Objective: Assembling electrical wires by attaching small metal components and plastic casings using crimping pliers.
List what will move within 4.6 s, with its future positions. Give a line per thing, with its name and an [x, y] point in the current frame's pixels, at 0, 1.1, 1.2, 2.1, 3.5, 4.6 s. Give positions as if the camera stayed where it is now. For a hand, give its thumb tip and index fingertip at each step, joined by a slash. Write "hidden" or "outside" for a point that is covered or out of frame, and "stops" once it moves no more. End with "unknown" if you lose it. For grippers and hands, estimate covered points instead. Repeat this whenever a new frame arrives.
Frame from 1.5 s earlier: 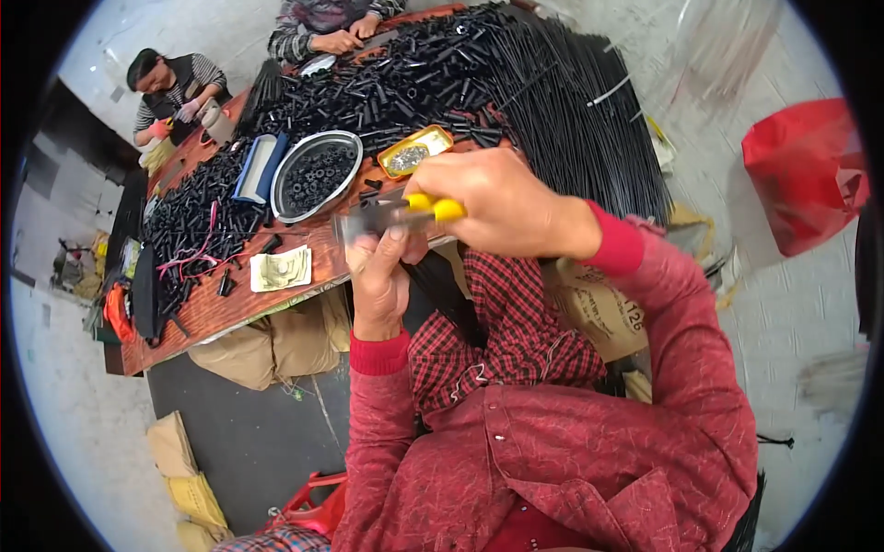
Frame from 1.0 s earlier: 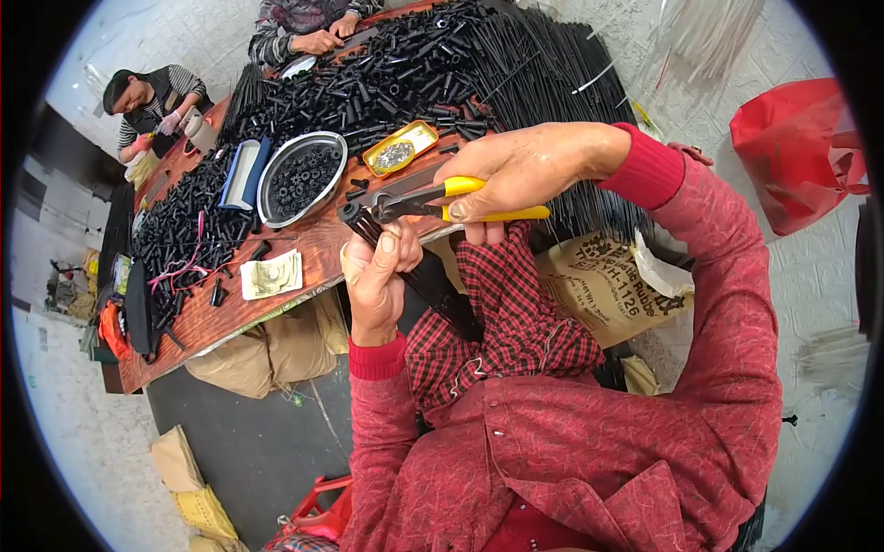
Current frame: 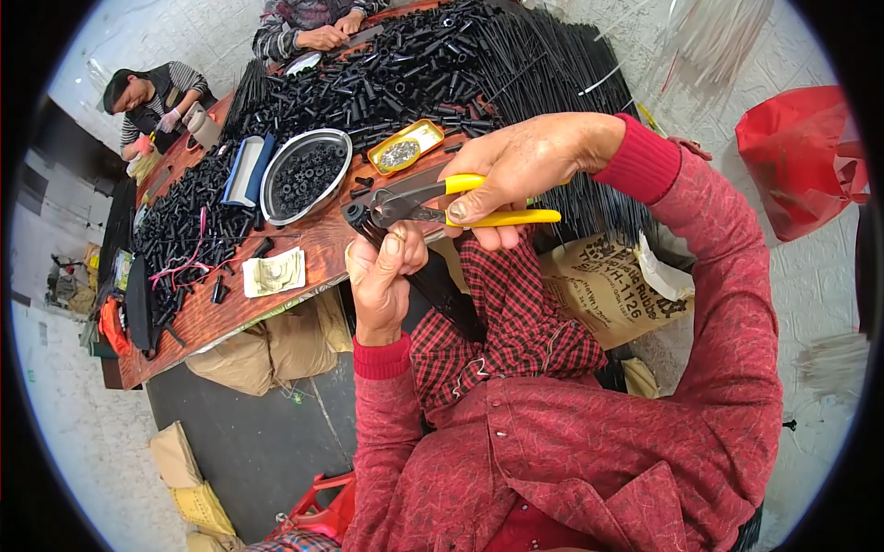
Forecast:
yellow-handled pliers: [445, 201] [448, 225] [446, 227] [417, 218] [397, 170] [451, 186]
left hand: [393, 236]/[404, 232] [387, 253]/[401, 242] [387, 252]/[398, 244] [390, 223]/[397, 212] [368, 213]/[374, 172] [358, 205]/[376, 170]
right hand: [451, 219]/[463, 230] [422, 234]/[482, 257] [422, 237]/[479, 260] [417, 219]/[412, 201] [387, 178]/[386, 167] [444, 209]/[457, 215]

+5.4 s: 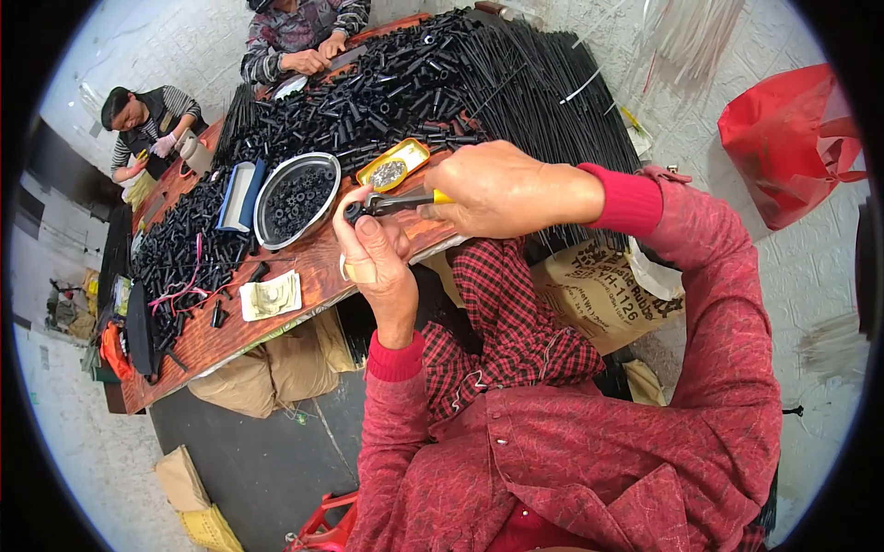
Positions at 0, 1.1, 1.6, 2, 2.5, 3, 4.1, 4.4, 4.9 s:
yellow-handled pliers: [431, 197] [416, 196] [412, 178] [418, 189] [409, 196] [436, 218] [443, 206] stops
black rib bundle with plastic hub: [420, 282] [409, 292] [412, 285] [417, 289] [403, 291] [397, 288] [375, 341] [363, 375] [356, 354]
left hand: [361, 213]/[367, 189] [336, 227]/[351, 191] [342, 226]/[369, 201] [346, 227]/[370, 205] [336, 230]/[350, 199] [377, 274]/[391, 265] [211, 358]/[225, 351] [215, 382]/[219, 356] [270, 354]/[262, 327]
right hand: [441, 209]/[456, 201] [419, 211]/[433, 192] [424, 198]/[430, 173] [429, 206]/[429, 184] [411, 216]/[417, 210] [440, 232]/[444, 207] [490, 323]/[468, 327] [492, 384]/[491, 378] [481, 360]/[482, 338]

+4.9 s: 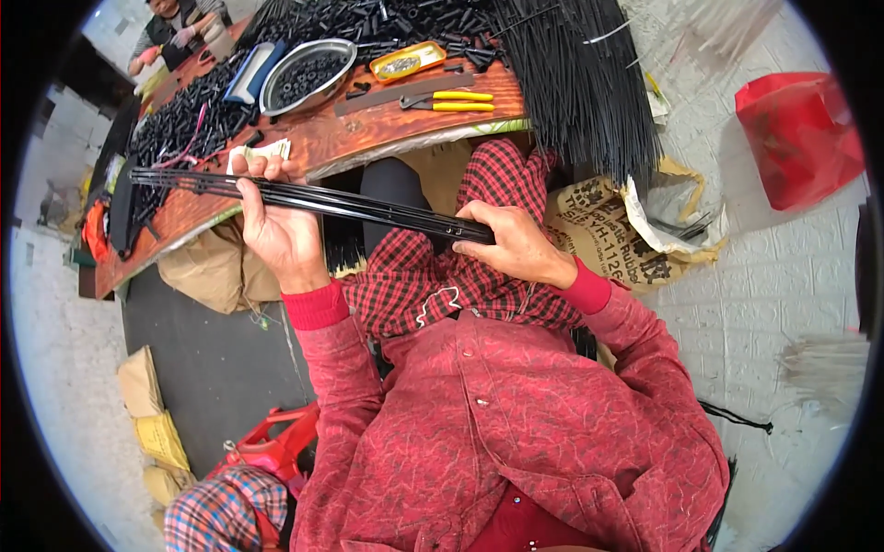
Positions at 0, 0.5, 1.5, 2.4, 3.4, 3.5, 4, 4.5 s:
black rib bundle with plastic hub: [325, 201] [274, 300] hidden hidden hidden hidden hidden hidden
bunch of thin black ribs: hidden hidden hidden hidden hidden hidden [587, 33] outside
left hand: [237, 184]/[238, 157] [198, 284]/[198, 247] [349, 256]/[346, 254] [386, 231]/[390, 223] [419, 242]/[424, 235] stops
right hand: [456, 247]/[461, 225] [348, 345]/[360, 341] [530, 80]/[539, 82] [524, 65]/[538, 67] [564, 44]/[581, 44] [563, 42]/[575, 45] [575, 6]/[571, 18] outside

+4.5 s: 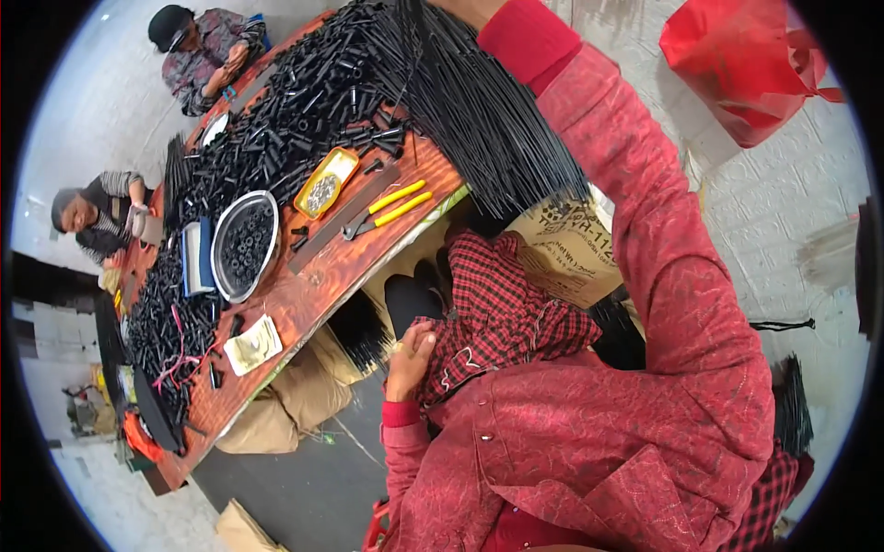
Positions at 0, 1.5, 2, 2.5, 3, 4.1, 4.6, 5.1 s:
bunch of thin black ribs: [421, 41] [397, 327] [467, 298] [466, 320] [442, 303] [474, 329] [490, 342] [521, 273]
left hand: [431, 338]/[428, 325] [361, 328]/[364, 297] [402, 293]/[401, 277] [456, 315]/[457, 326] [449, 302]/[448, 313] [468, 336]/[464, 329] [484, 429]/[484, 421] [440, 369]/[447, 359]
right hand: outside [415, 334]/[414, 343] [493, 310]/[484, 313] [489, 337]/[486, 325] [469, 323]/[470, 327] [494, 306]/[492, 320] [519, 274]/[512, 286] [531, 278]/[517, 282]

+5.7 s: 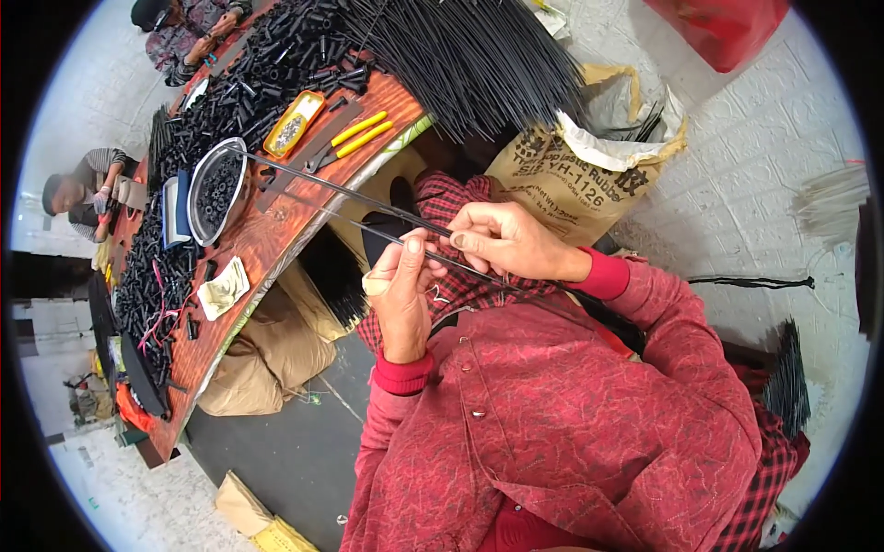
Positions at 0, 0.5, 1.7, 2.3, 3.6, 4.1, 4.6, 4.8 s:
bunch of thin black ribs: [439, 235] [410, 252] [404, 261] [423, 276] [383, 341] [385, 284] [395, 264] [402, 250]
left hand: [411, 242]/[425, 235] [416, 256]/[423, 258] [422, 262]/[427, 262] [420, 271]/[427, 274] [367, 343]/[364, 331] [401, 279]/[406, 281] [415, 265]/[418, 267] [404, 252]/[416, 242]
right hand: [457, 239]/[453, 247] [450, 270]/[459, 263] [448, 267]/[452, 266] [440, 269]/[445, 278] [549, 215]/[554, 222] [461, 256]/[467, 264] [439, 276]/[446, 278] [436, 267]/[437, 274]

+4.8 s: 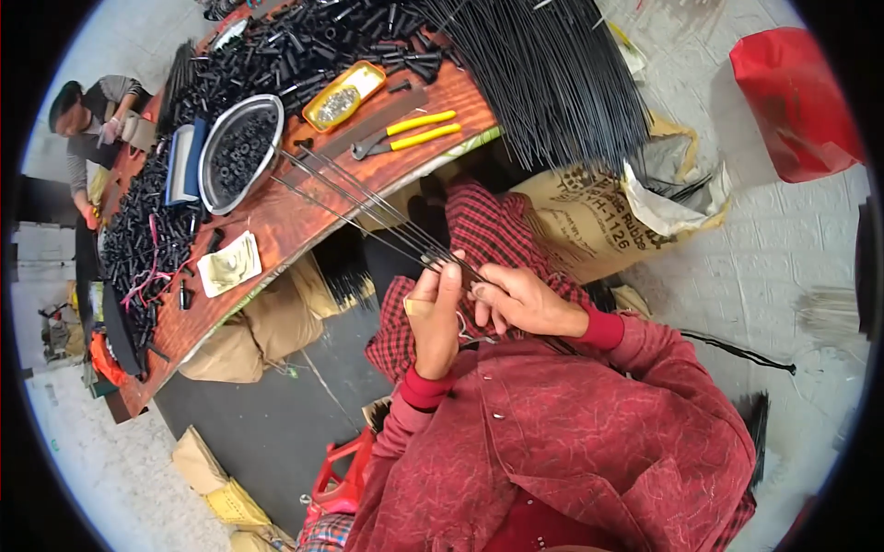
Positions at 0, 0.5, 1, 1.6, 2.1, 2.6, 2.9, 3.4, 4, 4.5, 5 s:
bunch of thin black ribs: [449, 265] [480, 257] [469, 272] [473, 264] [459, 267] [475, 237] [442, 235] [455, 247] [442, 254] [433, 260] [433, 293]
small bunch of thin black ribs: hidden hidden hidden hidden hidden hidden hidden hidden [557, 18] outside [540, 84]
left hand: [452, 269]/[464, 260] [421, 268]/[438, 258] [388, 214]/[419, 197] [466, 248]/[489, 236] [475, 250]/[497, 238] [478, 304]/[491, 292] [477, 261]/[492, 254] [482, 264]/[493, 267] [473, 273]/[484, 273] [465, 276]/[477, 276] [459, 303]/[472, 301]
right hand: [481, 290]/[478, 296] [493, 266]/[488, 279] [489, 279]/[482, 301] [480, 276]/[468, 292] [475, 279]/[472, 300] [456, 222]/[440, 238] [435, 226]/[429, 243] [531, 42]/[550, 48] [556, 3]/[556, 19] outside [558, 100]/[533, 105]

